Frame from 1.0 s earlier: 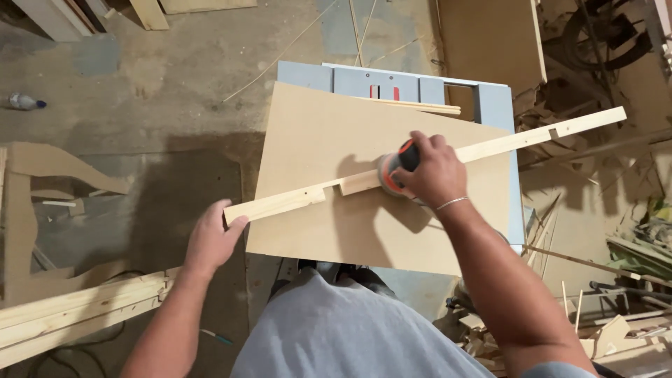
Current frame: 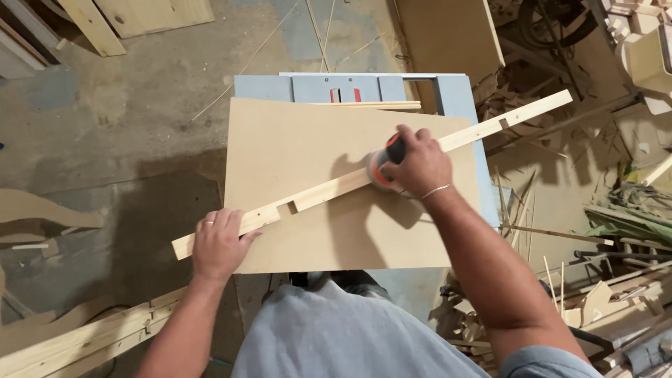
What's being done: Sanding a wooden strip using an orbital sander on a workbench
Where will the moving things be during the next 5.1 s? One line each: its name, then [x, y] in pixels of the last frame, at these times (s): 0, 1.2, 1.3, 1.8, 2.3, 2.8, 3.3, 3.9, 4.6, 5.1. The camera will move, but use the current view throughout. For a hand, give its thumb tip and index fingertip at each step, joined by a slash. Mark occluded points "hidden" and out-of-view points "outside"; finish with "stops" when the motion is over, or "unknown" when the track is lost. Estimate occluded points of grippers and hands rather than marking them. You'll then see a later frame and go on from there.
long notched pine strip: [373, 174] [357, 182] [358, 181] [359, 174] [345, 180] [326, 195] [376, 168] [382, 155] [361, 171] [353, 171]
orange and black orbital sander: [388, 165] [380, 167] [379, 167] [378, 165] [377, 164] [418, 148] [419, 156] [326, 184] [366, 165] [377, 155]
tan MDF sheet: [352, 187] [353, 184] [355, 182] [365, 171] stops
left hand: [261, 233]/[240, 216] [337, 271]/[350, 234] [342, 268]/[355, 233] [331, 235]/[331, 200] [250, 238]/[218, 233] [195, 262]/[171, 255] [195, 254]/[183, 251] [229, 252]/[214, 247] [210, 280]/[199, 284] [227, 258]/[197, 265]
right hand: [387, 169]/[401, 130] [376, 177]/[383, 140] [376, 176]/[383, 137] [373, 173]/[380, 135] [371, 170]/[379, 133] [418, 149]/[431, 112] [420, 155]/[432, 116] [322, 200]/[324, 151] [364, 176]/[374, 131] [373, 162]/[385, 118]

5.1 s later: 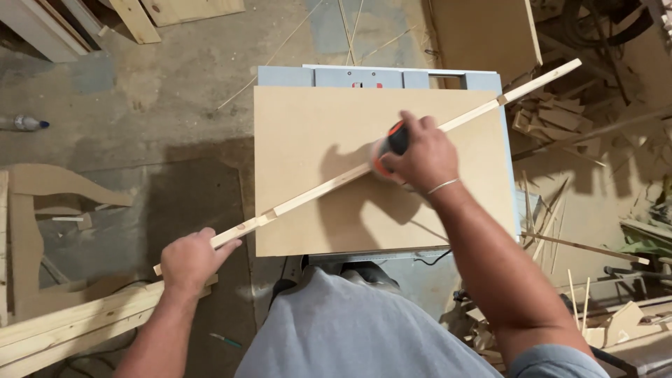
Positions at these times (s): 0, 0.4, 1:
long notched pine strip: [368, 168] [367, 170] [348, 186]
orange and black orbital sander: [392, 153] [329, 187] [433, 137]
left hand: [237, 245]/[209, 250] [219, 264]/[197, 273] [199, 278]/[178, 288]
right hand: [387, 160]/[402, 116] [317, 192]/[320, 162] [434, 135]/[449, 100]

